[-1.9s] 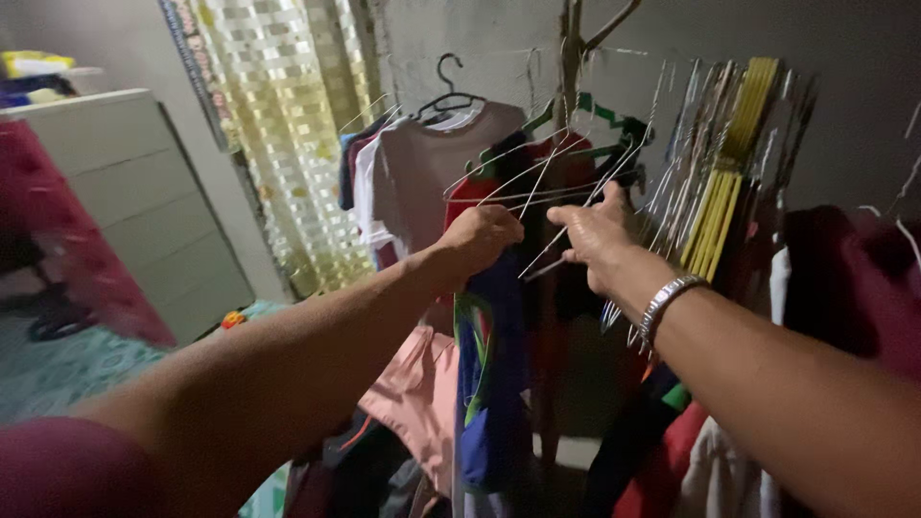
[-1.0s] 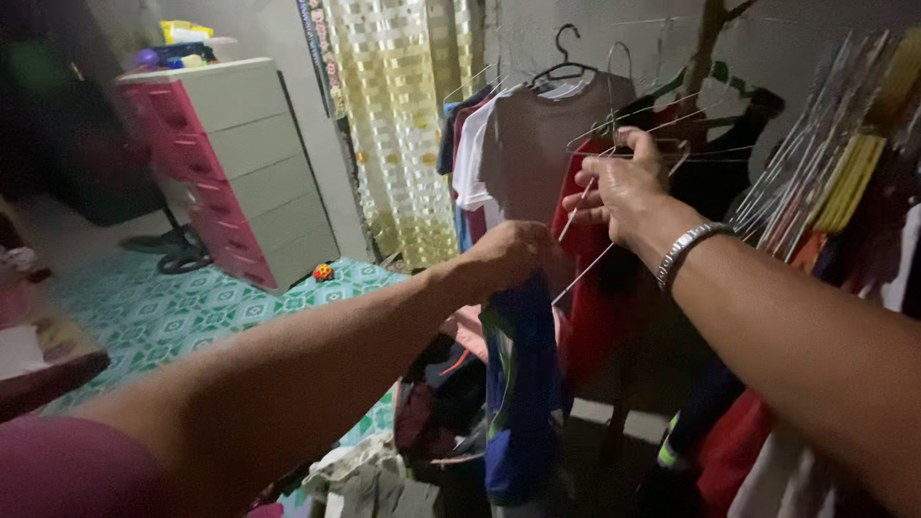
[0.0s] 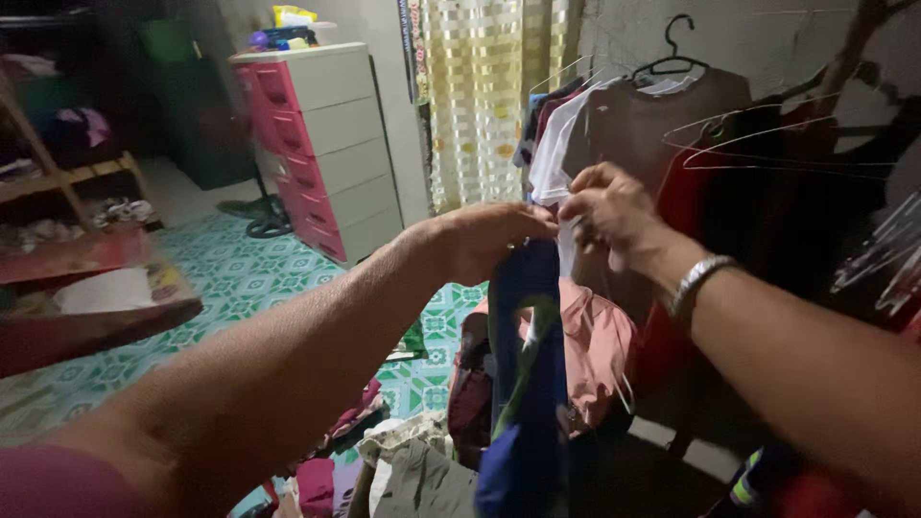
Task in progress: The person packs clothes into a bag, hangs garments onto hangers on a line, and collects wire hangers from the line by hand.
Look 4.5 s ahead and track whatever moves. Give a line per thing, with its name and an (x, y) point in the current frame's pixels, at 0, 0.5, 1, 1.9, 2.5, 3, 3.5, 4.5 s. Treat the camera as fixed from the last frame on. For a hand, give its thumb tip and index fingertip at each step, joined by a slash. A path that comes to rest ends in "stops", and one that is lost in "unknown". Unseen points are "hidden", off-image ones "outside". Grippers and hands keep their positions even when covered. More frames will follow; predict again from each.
blue and white basketball jersey: (527, 381) (531, 357) (538, 347) (564, 346) (542, 335) (490, 356) (460, 353) (524, 335)
thin wire hanger: (583, 273) (571, 285) (592, 282) (634, 290) (632, 279) (631, 276) (650, 286) (629, 264)
left hand: (558, 231)/(556, 233) (524, 202)/(519, 186) (524, 268)/(515, 272) (579, 212)/(591, 230) (543, 195)/(550, 206) (480, 205)/(500, 214) (437, 214)/(445, 222) (503, 237)/(487, 233)
right hand: (571, 201)/(578, 185) (535, 283)/(526, 248) (541, 208)/(547, 191) (576, 206)/(587, 198) (576, 210)/(578, 201) (620, 182)/(618, 190) (649, 191)/(652, 207) (609, 147)/(602, 159)

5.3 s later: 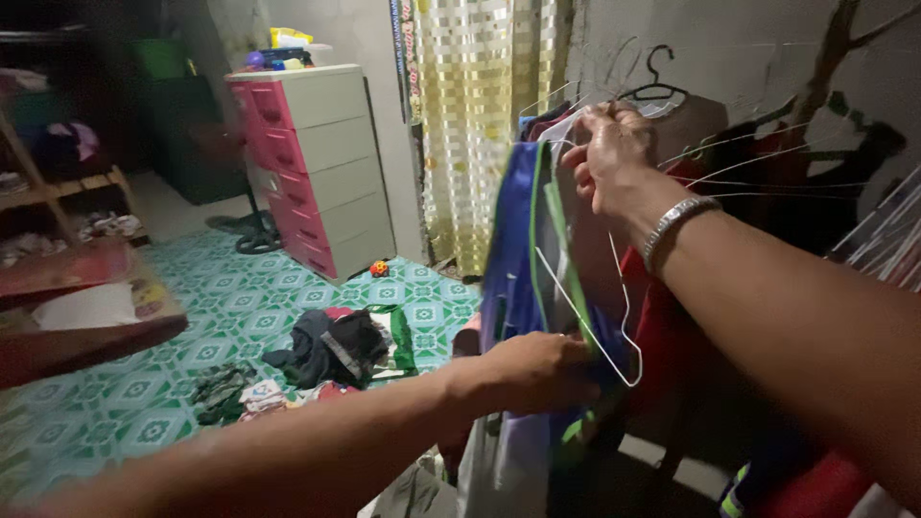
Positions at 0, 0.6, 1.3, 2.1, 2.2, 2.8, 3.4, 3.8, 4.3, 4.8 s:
blue and white basketball jersey: (530, 324) (569, 324) (613, 389) (594, 380) (592, 377) (581, 381) (576, 366) (582, 364) (578, 351) (587, 315)
thin wire hanger: (590, 252) (595, 259) (589, 229) (619, 189) (617, 187) (591, 197) (583, 179) (586, 169) (608, 167) (634, 141)
left hand: (597, 396)/(587, 372) (619, 412)/(601, 411) (566, 306)/(574, 301) (492, 243)/(487, 232) (487, 248)/(483, 236) (546, 233)/(537, 220) (531, 183)/(526, 179) (548, 173)/(536, 143) (623, 180)/(623, 185) (598, 167)/(609, 161)
right hand: (588, 107)/(578, 122) (600, 123)/(596, 138) (550, 166)/(542, 177) (616, 136)/(619, 155) (619, 134)/(623, 152) (584, 146)/(590, 162) (614, 167)/(602, 153) (610, 137)/(595, 129) (638, 62)/(614, 106) (641, 77)/(631, 96)

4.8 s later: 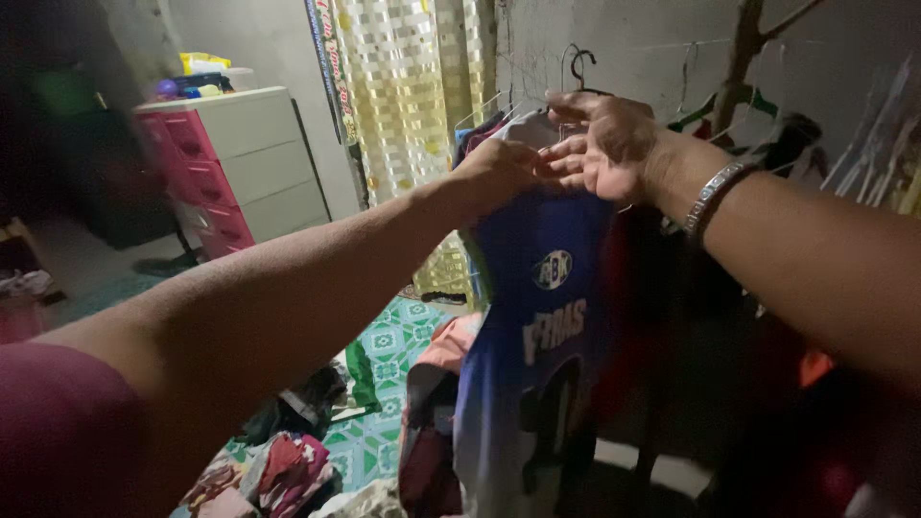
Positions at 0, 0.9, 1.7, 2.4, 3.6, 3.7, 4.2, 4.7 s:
blue and white basketball jersey: (535, 345) (511, 268) (498, 229) (516, 207) (512, 194) (513, 192) (535, 150) (528, 210)
thin wire hanger: (561, 158) (519, 126) (509, 108) (507, 104) (501, 104) (499, 105) (500, 104) (533, 118)
left hand: (531, 186)/(543, 178) (476, 131)/(489, 126) (484, 109)/(494, 104) (480, 92)/(490, 85) (491, 103)/(497, 96) (488, 108)/(497, 100) (499, 99)/(502, 83) (507, 120)/(514, 110)
right hand: (554, 96)/(550, 115) (519, 111)/(514, 113) (506, 117)/(510, 113) (509, 130)/(509, 131) (519, 169)/(519, 173) (525, 156)/(522, 164) (566, 106)/(562, 110) (566, 170)/(569, 163)

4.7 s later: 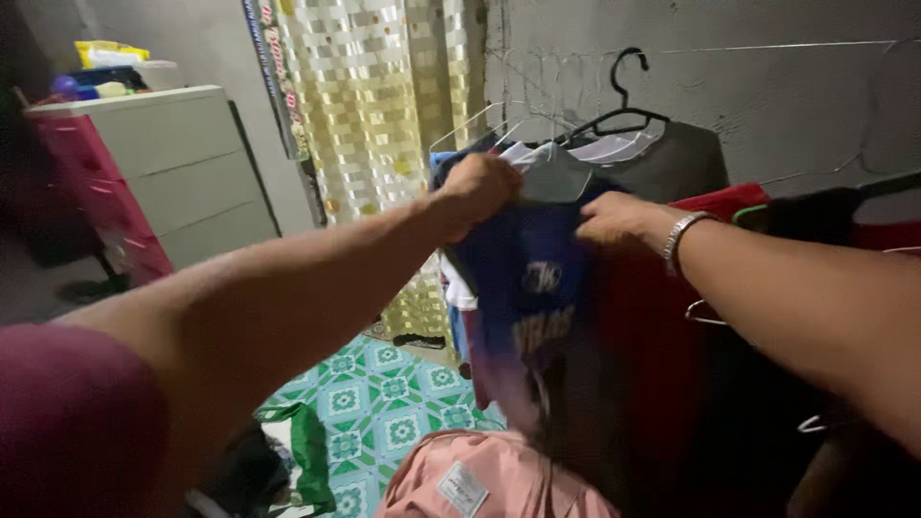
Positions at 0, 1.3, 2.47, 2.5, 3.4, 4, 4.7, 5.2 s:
blue and white basketball jersey: (535, 317) (585, 257) (594, 242) (593, 240) (633, 198) stops
thin wire hanger: (540, 165) (611, 142) (614, 154) (610, 154) (635, 141) stops
red shirt on a hanger: (655, 338) (655, 338) (655, 338) (655, 338) (667, 328) (627, 307) (706, 327) (878, 505)
black tank top on a green hanger: (792, 374) (792, 374) (792, 374) (792, 374) (792, 374) (792, 374) (792, 374) (809, 384)
left hand: (499, 168)/(510, 151) (557, 176)/(568, 163) (536, 217)/(541, 210) (535, 216)/(540, 208) (698, 217)/(696, 213) (612, 190)/(626, 182) (750, 180)/(744, 171) (909, 234)/(892, 227)
right hand: (586, 235)/(587, 220) (609, 136)/(611, 140) (626, 142)/(627, 150) (626, 138)/(624, 148) (646, 117)/(647, 119) (653, 123)/(648, 131) (705, 111)/(700, 104) (854, 129)/(836, 119)

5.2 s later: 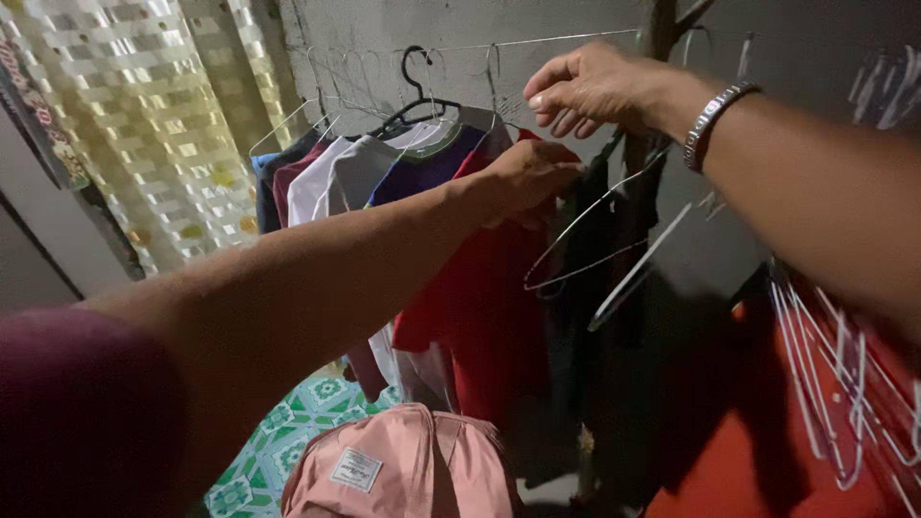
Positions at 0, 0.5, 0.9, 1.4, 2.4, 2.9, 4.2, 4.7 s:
red shirt on a hanger: (482, 302) (624, 306) stops
black tank top on a green hanger: (590, 295) (611, 284) (610, 276) (555, 258) (662, 270) stops
bunch of wire hangers: (849, 338) (849, 338) (849, 338) (849, 338) (849, 338) (849, 338) (827, 240) (844, 233)
left hand: (580, 171)/(582, 169) (612, 177)/(608, 178) (557, 163)/(576, 152) (498, 159)/(503, 154) (727, 154)/(714, 155) (737, 160)/(730, 163) (850, 101)/(819, 84) (857, 108)/(837, 99)
right hand: (534, 104)/(531, 98) (593, 101)/(579, 96) (640, 100)/(625, 96) (650, 95)/(636, 87) (720, 89)/(722, 81) (722, 85)/(726, 73) (848, 78)/(876, 33) (903, 119)/outside

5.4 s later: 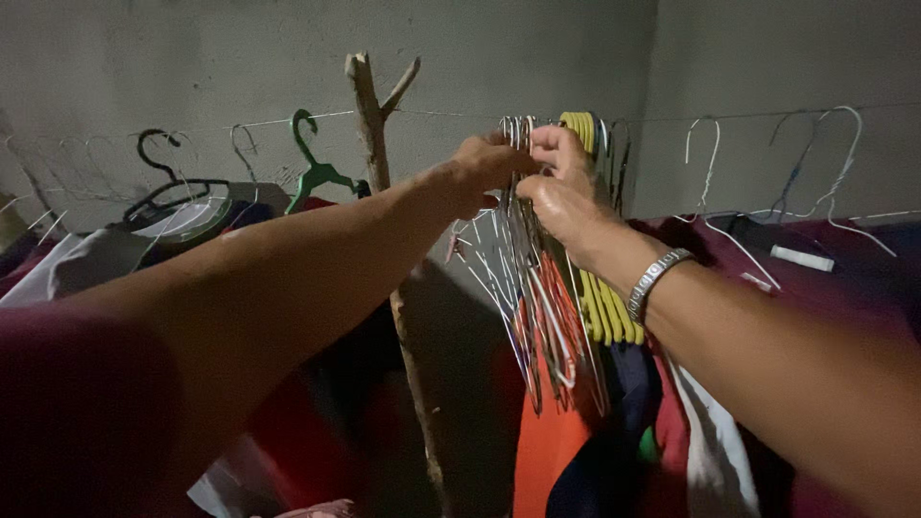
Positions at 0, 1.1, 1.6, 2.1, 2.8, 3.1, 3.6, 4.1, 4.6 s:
bunch of wire hangers: (530, 266) (540, 268) (531, 271) (516, 272) (506, 279) (509, 283) (526, 245) (518, 281) (497, 326)
left hand: (537, 170)/(531, 158) (532, 163)/(537, 161) (526, 158)/(524, 160) (511, 161)/(511, 165) (519, 158)/(529, 177) (518, 170)/(525, 174) (520, 144)/(523, 138) (514, 158)/(513, 174) (516, 215)/(498, 230)
right hand: (522, 193)/(533, 138) (521, 173)/(550, 118) (509, 151)/(536, 105) (492, 157)/(527, 115) (494, 218)/(491, 224) (511, 221)/(499, 225) (519, 178)/(523, 163) (498, 224)/(496, 209) (476, 266)/(459, 260)

